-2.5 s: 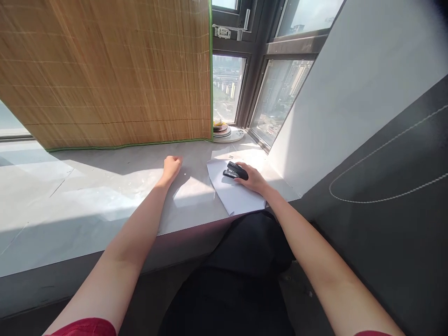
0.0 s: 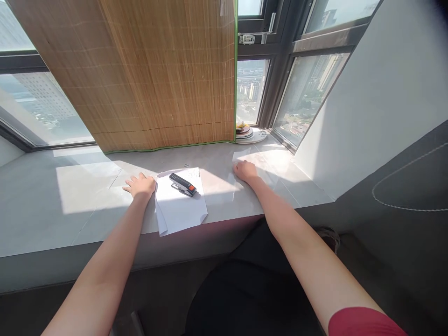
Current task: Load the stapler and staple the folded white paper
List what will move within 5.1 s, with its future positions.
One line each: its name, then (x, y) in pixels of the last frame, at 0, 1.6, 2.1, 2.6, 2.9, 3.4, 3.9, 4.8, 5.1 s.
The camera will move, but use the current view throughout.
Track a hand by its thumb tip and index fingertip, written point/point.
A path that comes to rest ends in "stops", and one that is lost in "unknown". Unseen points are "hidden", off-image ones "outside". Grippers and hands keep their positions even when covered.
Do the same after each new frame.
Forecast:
black stapler with orange button: (183, 185) (217, 176) (220, 175) (220, 177) (223, 178) (223, 178) (221, 177) (204, 180) (206, 180)
left hand: (149, 178)/(143, 177) (150, 177)/(147, 177) (207, 187)/(207, 182) (211, 186)/(210, 179) (213, 186)/(211, 180) (213, 189)/(209, 180) (213, 189)/(207, 178) (179, 172)/(200, 173) (183, 173)/(198, 174)
right hand: (233, 164)/(234, 171) (223, 185)/(221, 177) (225, 183)/(225, 179) (227, 181)/(225, 174) (237, 164)/(234, 174) (240, 174)/(246, 181) (239, 175)/(241, 182) (214, 182)/(204, 183) (211, 185)/(202, 186)

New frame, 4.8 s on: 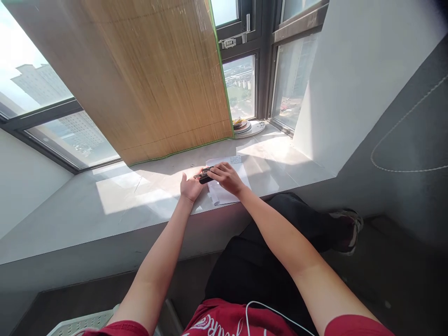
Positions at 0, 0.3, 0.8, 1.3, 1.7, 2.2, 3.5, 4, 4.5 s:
black stapler with orange button: (209, 175) (210, 174) (211, 171) (224, 168) (222, 172) (229, 175) stops
silver staple strip: hidden hidden hidden (196, 176) (197, 175) (200, 178) (245, 151) (245, 151) hidden
left hand: (185, 169)/(203, 167) (189, 171)/(201, 169) (190, 170)/(201, 166) (188, 169)/(197, 164) (182, 166)/(201, 162) (181, 168)/(205, 163) (195, 169)/(195, 167) (194, 170)/(196, 171) (199, 169)/(198, 169)
right hand: (214, 173)/(206, 175) (212, 176)/(205, 178) (217, 170)/(209, 172) (226, 172)/(224, 165) (218, 169)/(218, 163) (201, 182)/(197, 182) (212, 254)/(212, 236) unknown

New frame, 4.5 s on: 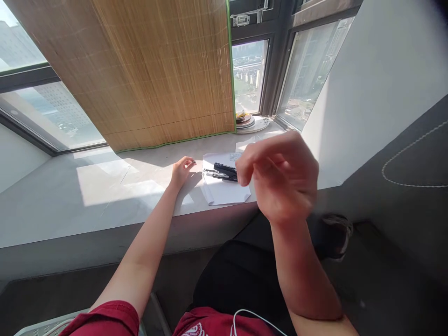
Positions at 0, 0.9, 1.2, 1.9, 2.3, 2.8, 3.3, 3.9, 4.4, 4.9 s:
black stapler with orange button: (225, 173) (220, 170) (220, 170) (220, 171) (220, 170) (220, 173) (216, 180) (258, 160) stops
silver staple strip: (190, 163) (205, 168) (206, 169) (207, 170) (207, 170) hidden hidden hidden hidden hidden
left hand: (196, 164)/(194, 164) (208, 173)/(207, 169) (209, 174)/(208, 170) (211, 175)/(210, 170) (210, 174)/(209, 169) (211, 177)/(210, 168) (214, 184)/(213, 167) (218, 156)/(219, 155) (226, 158)/(227, 157) (248, 179)/(250, 170)

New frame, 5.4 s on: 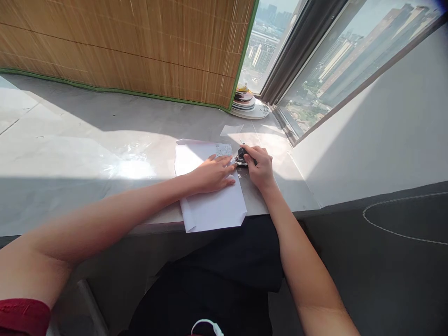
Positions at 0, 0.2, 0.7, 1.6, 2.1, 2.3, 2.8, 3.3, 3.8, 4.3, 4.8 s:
black stapler with orange button: (244, 158) (242, 157) (241, 158) (245, 154) (208, 155) (191, 157) (199, 162) (199, 162) (225, 162) (241, 163) (241, 163)
folded white paper: (209, 188) (209, 187) (209, 187) (209, 187) (205, 189) (205, 189) (205, 189) (205, 189) (232, 184) (241, 179) (241, 179)
left hand: (233, 180)/(235, 169) (233, 179)/(236, 172) (233, 180)/(235, 172) (231, 179)/(235, 170) (184, 127)/(183, 137) (173, 129)/(170, 138) (143, 132)/(143, 140) (136, 131)/(139, 139) stops
right hand: (246, 153)/(237, 147) (246, 154)/(236, 146) (243, 155)/(234, 148) (251, 156)/(246, 142) (214, 158)/(210, 146) (189, 160)/(187, 154) (256, 158)/(254, 162) (215, 149)/(213, 153) (227, 170)/(227, 164) (282, 160)/(277, 169) (280, 166)/(277, 171)

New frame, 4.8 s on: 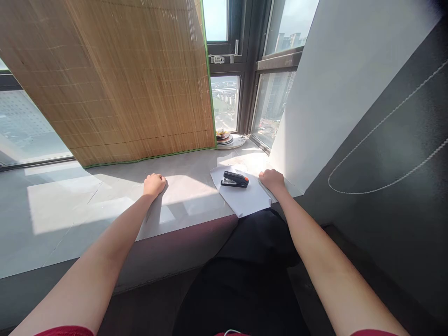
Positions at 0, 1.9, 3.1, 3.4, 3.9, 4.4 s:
black stapler with orange button: (235, 180) (235, 180) (197, 185) (208, 183) (215, 184) (214, 188)
left hand: (161, 178)/(163, 184) (160, 173)/(155, 181) (162, 176)/(154, 181) (165, 176)/(166, 181) (197, 189)/(202, 186) (194, 190)/(202, 186)
right hand: (263, 173)/(265, 177) (223, 169)/(224, 171) (201, 193)/(197, 185) (211, 190)/(208, 183) (217, 188)/(214, 181) (217, 181)/(217, 175)

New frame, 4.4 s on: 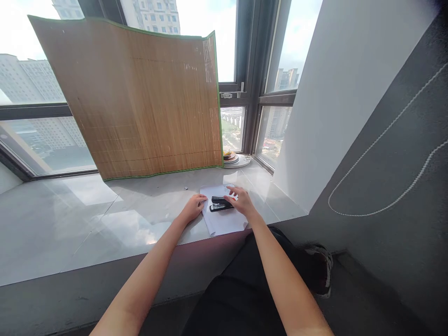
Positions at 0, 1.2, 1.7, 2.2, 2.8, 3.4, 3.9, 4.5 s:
black stapler with orange button: (222, 203) (223, 203) (222, 202) (221, 202) (208, 198) (221, 200) (225, 202) (225, 202)
silver staple strip: hidden hidden hidden hidden hidden hidden (194, 195) (245, 182)
left hand: (202, 205)/(210, 202) (199, 203)/(206, 200) (199, 202)/(206, 200) (201, 200)/(205, 199) (193, 189)/(200, 188) (194, 188)/(195, 194) (189, 185)/(203, 186) (187, 194)/(190, 192)
right hand: (225, 197)/(225, 192) (233, 199)/(233, 200) (233, 199)/(233, 199) (222, 206)/(219, 199) (212, 202)/(204, 204) (223, 205)/(223, 199) (193, 201)/(192, 201) (249, 184)/(245, 185)

